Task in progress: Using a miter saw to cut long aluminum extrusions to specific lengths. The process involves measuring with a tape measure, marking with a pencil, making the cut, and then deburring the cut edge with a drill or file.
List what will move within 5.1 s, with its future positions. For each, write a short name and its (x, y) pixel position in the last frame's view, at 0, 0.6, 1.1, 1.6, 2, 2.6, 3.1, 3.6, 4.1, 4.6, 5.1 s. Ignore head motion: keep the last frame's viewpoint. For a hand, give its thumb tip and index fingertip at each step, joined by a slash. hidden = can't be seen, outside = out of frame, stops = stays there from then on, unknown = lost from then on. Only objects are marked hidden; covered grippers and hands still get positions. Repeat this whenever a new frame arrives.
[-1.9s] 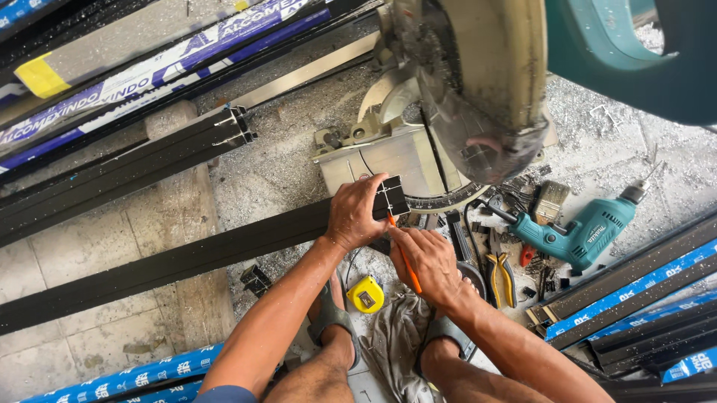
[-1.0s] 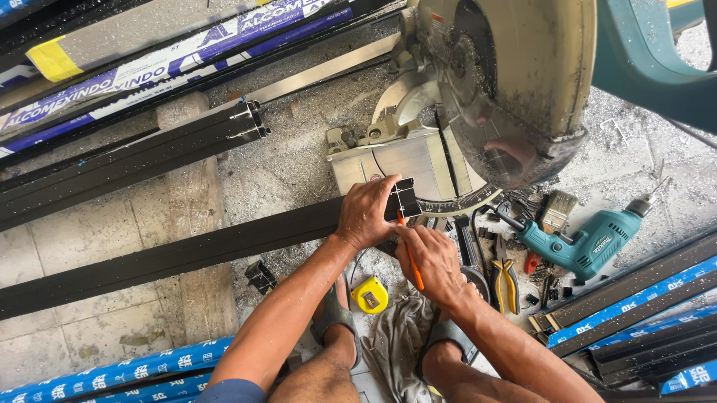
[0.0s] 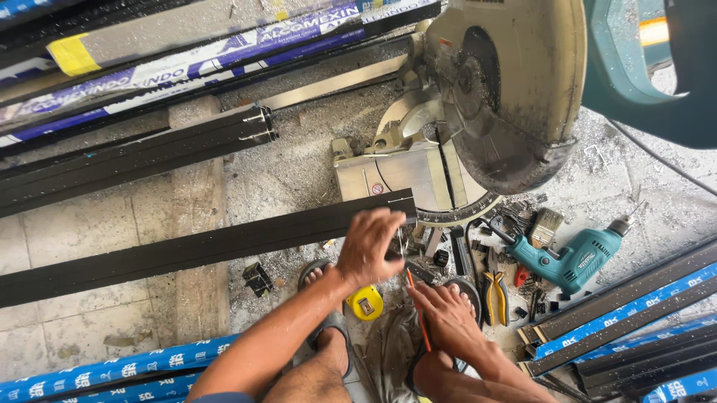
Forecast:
long black aluminum extrusion: (204, 247) (202, 252) (225, 215) (215, 215) (218, 213) (214, 215) (213, 217) (211, 217) (211, 218) (215, 217) (218, 217)
short black aluminum profile piece: (395, 243) (393, 288) stops
orange pencil: (419, 310) (406, 320) stops
Makita miter saw with teal handle: (543, 87) (543, 67) (540, 75) (521, 132) (517, 133) (514, 138) stops
left hand: (402, 260)/(401, 224) (307, 253)/(298, 212) (352, 215)/(336, 170) (361, 211)/(331, 166) (362, 211)/(332, 175) (364, 212)/(332, 176) (363, 211)/(332, 178) (365, 212)/(332, 177) (363, 213)/(333, 179) (356, 215)/(328, 179) (347, 216)/(319, 183)
right hand: (440, 322)/(410, 293) (633, 34)/outside (650, 66)/outside (580, 201)/(634, 125) (572, 212)/(623, 145) (564, 216)/(619, 153) stops

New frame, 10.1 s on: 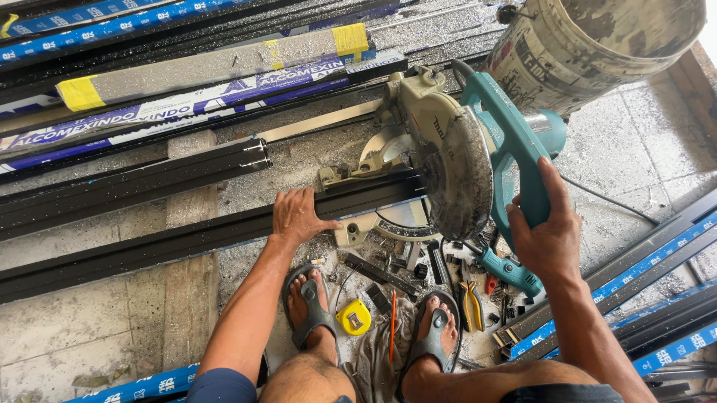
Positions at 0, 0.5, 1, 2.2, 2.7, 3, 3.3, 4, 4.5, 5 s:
Makita miter saw with teal handle: (473, 162) (473, 162) (474, 162) (474, 161) (474, 161) (474, 161) (474, 161) (484, 142) (476, 155) (472, 161)
left hand: (343, 232)/(314, 202) (344, 232)/(316, 192) (345, 230)/(317, 191) (350, 229)/(321, 191) (350, 230)/(322, 193) (351, 229)/(324, 192) (351, 228)/(324, 191) (320, 236)/(302, 201) stops
right hand: (514, 213)/(544, 166) (516, 212)/(544, 164) (516, 214)/(544, 165) (516, 213)/(545, 163) (516, 213)/(545, 164) (515, 213)/(544, 164) (515, 213)/(544, 164) (532, 173)/(568, 90) (520, 203)/(560, 143) (514, 212)/(556, 158)

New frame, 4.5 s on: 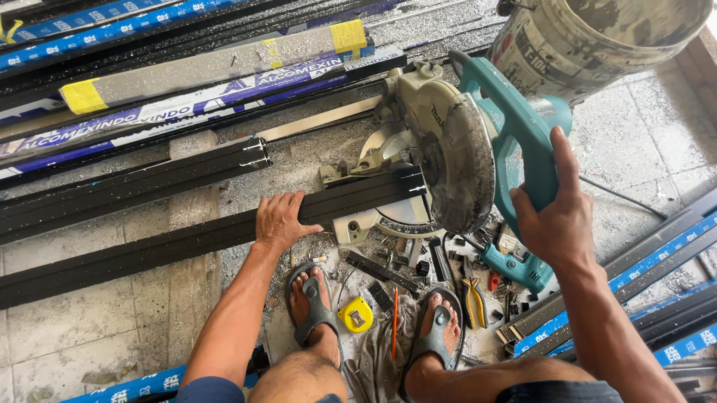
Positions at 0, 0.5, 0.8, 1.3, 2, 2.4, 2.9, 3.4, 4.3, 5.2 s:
left hand: (322, 235)/(303, 198) (321, 236)/(301, 199) (321, 237)/(300, 199) (321, 237)/(301, 201) (324, 236)/(303, 200) (324, 236)/(303, 199) (330, 235)/(308, 198) (337, 234)/(315, 196) (342, 233)/(320, 192) (322, 236)/(298, 196)
right hand: (520, 199)/(560, 137) (515, 208)/(557, 152) stops

